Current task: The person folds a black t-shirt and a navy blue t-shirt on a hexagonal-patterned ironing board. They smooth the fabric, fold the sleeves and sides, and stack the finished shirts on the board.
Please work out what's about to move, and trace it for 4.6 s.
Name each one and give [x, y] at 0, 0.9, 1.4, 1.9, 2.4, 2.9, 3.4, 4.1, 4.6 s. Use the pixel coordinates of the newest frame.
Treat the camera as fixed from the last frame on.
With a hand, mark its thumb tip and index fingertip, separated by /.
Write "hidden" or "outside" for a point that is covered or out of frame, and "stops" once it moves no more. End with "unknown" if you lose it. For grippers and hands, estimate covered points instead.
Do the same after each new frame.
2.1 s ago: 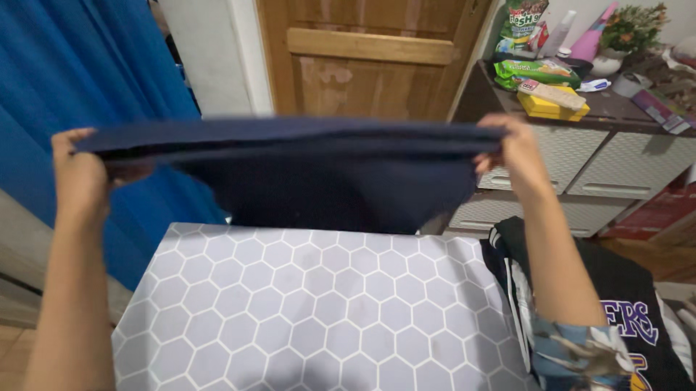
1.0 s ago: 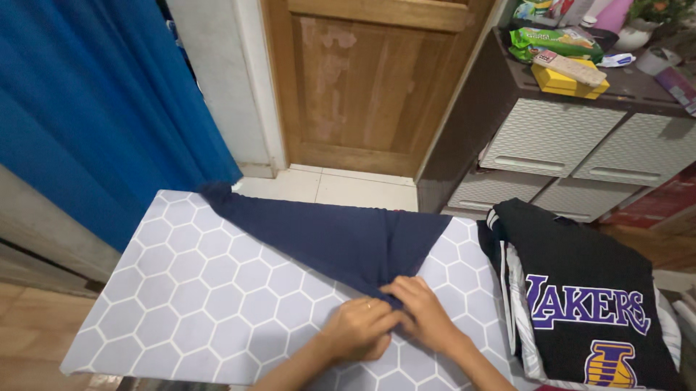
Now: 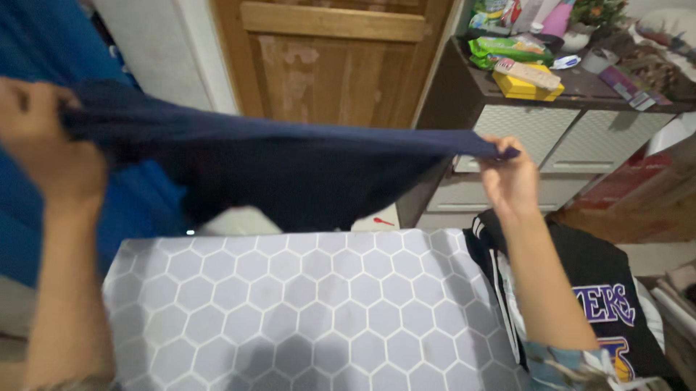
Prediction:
navy blue t-shirt: [294, 163] [297, 303] [307, 327] [299, 312] [294, 318] [305, 319] [301, 298] [296, 301] [295, 311]
left hand: [86, 142]/[83, 130] [139, 334]/[126, 338] [100, 373]/[78, 359] [125, 253]/[114, 265] [113, 327]/[96, 340] [183, 246]/[154, 249] [165, 223]/[143, 228] [176, 234]/[165, 230] [120, 296]/[104, 286]
right hand: [507, 140]/[503, 149] [451, 329]/[458, 309] [437, 318]/[445, 282] [356, 235]/[366, 219] [362, 238]/[372, 229] [405, 222]/[417, 222] [404, 221]/[419, 232] [405, 199]/[413, 204] [332, 243]/[337, 219]

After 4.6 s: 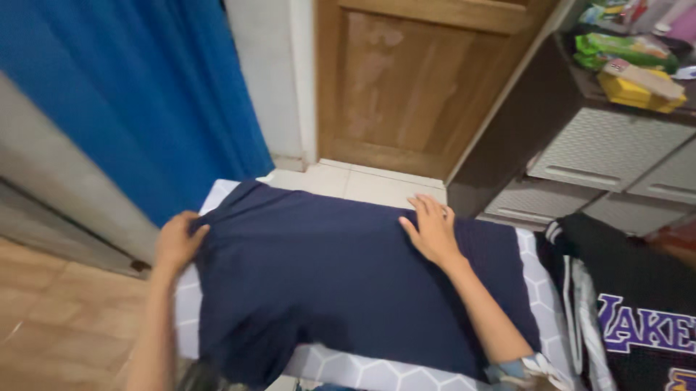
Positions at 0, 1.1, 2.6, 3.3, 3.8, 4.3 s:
navy blue t-shirt: [353, 277] [350, 261] [344, 282] [350, 273] [357, 276] [355, 276]
left hand: [207, 225]/[196, 214] [240, 182]/[229, 189] [224, 265]/[204, 238] [343, 279]/[323, 245] [335, 274]/[314, 239] [397, 306]/[383, 268]
right hand: [403, 221]/[412, 199] [284, 321]/[264, 312] [473, 229]/[495, 218] [485, 206]/[503, 200] [431, 255]/[441, 231] [398, 311]/[406, 278]

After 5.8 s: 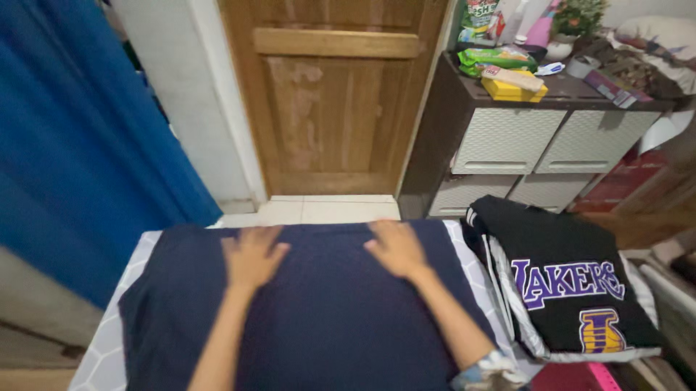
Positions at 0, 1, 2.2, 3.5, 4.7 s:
navy blue t-shirt: [310, 310] [284, 287] [303, 306] [292, 283] [309, 297]
left hand: [284, 250]/[275, 229] [327, 256]/[315, 226] [263, 327]/[239, 300] [143, 246]/[130, 266] [108, 351]/[86, 353]
right hand: [370, 245]/[375, 228] [399, 225]/[404, 209] [383, 309]/[389, 278] [169, 373]/[155, 342] outside/[219, 379]

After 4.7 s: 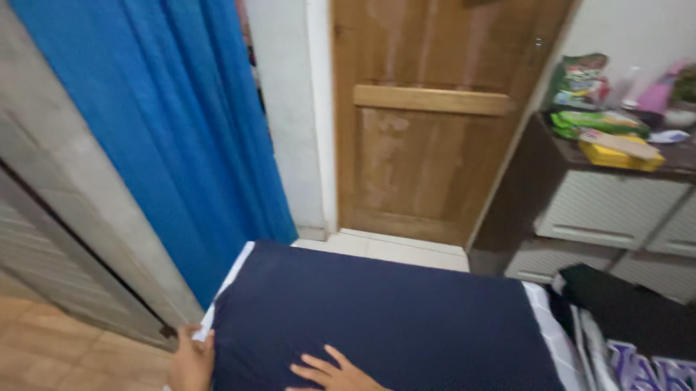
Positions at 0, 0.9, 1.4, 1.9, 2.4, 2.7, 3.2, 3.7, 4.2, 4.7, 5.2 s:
navy blue t-shirt: [381, 331] [380, 342] [387, 313] [383, 311] [379, 316] [386, 312] [383, 314] [384, 309] [373, 318] [370, 320] [385, 315]
left hand: [212, 333]/[196, 330] [236, 378]/[224, 348] [234, 325]/[238, 296] [259, 302]/[246, 300] [248, 302]/[231, 312] [268, 313]/[242, 310] [257, 304]/[239, 303] [242, 315]/[242, 300] [391, 359]/[387, 315] [495, 369]/[494, 332] [535, 364]/[539, 334]
right hand: outside/[294, 385] outside [574, 348]/[568, 336] [541, 332]/[556, 337] [550, 341]/[563, 339] [540, 345]/[567, 343] [542, 346]/[543, 334] [546, 361]/[547, 319] [478, 366]/[487, 335] outside outside

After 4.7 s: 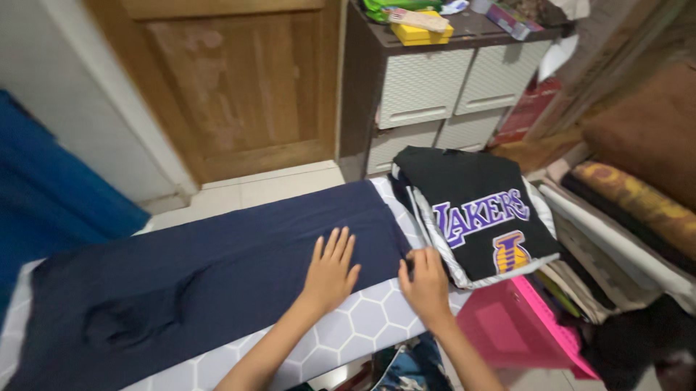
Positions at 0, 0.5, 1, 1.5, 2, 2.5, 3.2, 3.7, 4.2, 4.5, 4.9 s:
navy blue t-shirt: [223, 282] [239, 269] [234, 270] [236, 264] [237, 270] [217, 273] [241, 268] [227, 269] [247, 267] [237, 268] [237, 273]
left hand: [358, 267]/[351, 235] [389, 246]/[387, 219] [388, 245]/[386, 218] [387, 246]/[385, 218] [376, 252]/[381, 217] [225, 327]/[208, 292] [105, 381]/[37, 378] [87, 285]/[61, 280] [105, 254]/[109, 256] [58, 267]/[67, 269] [55, 268]/[43, 247]
right hand: [405, 263]/[412, 259] [410, 268]/[415, 269] [397, 267]/[411, 267] [408, 266]/[412, 259] [370, 263]/[377, 230] [366, 263]/[382, 224] [139, 270]/[136, 260] [142, 256]/[149, 250] [148, 243]/[154, 244] [140, 245]/[152, 247] [141, 253]/[166, 248]

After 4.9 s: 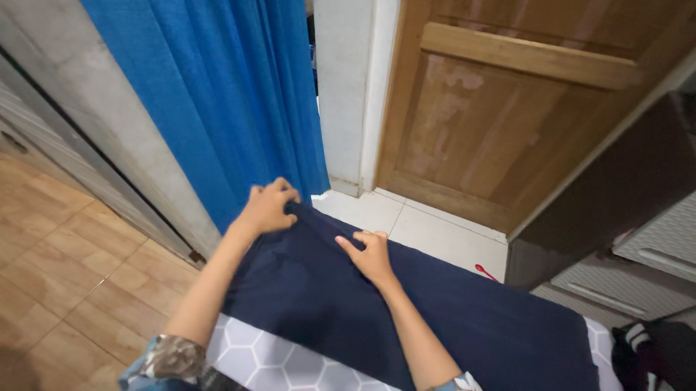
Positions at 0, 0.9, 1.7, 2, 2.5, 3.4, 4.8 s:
navy blue t-shirt: [397, 310] [405, 303] [401, 313] [401, 314] [393, 315] [406, 317] [387, 338]
left hand: [292, 217]/[294, 198] [262, 270]/[246, 273] [281, 307]/[276, 294] [257, 258]/[278, 268] [287, 263]/[289, 256] [336, 309]/[318, 268] [251, 373]/[287, 338]
right hand: [341, 240]/[358, 247] [320, 215]/[330, 209] [344, 252]/[364, 234] [318, 279]/[298, 261] [339, 325]/[328, 322] [322, 338]/[329, 288] outside

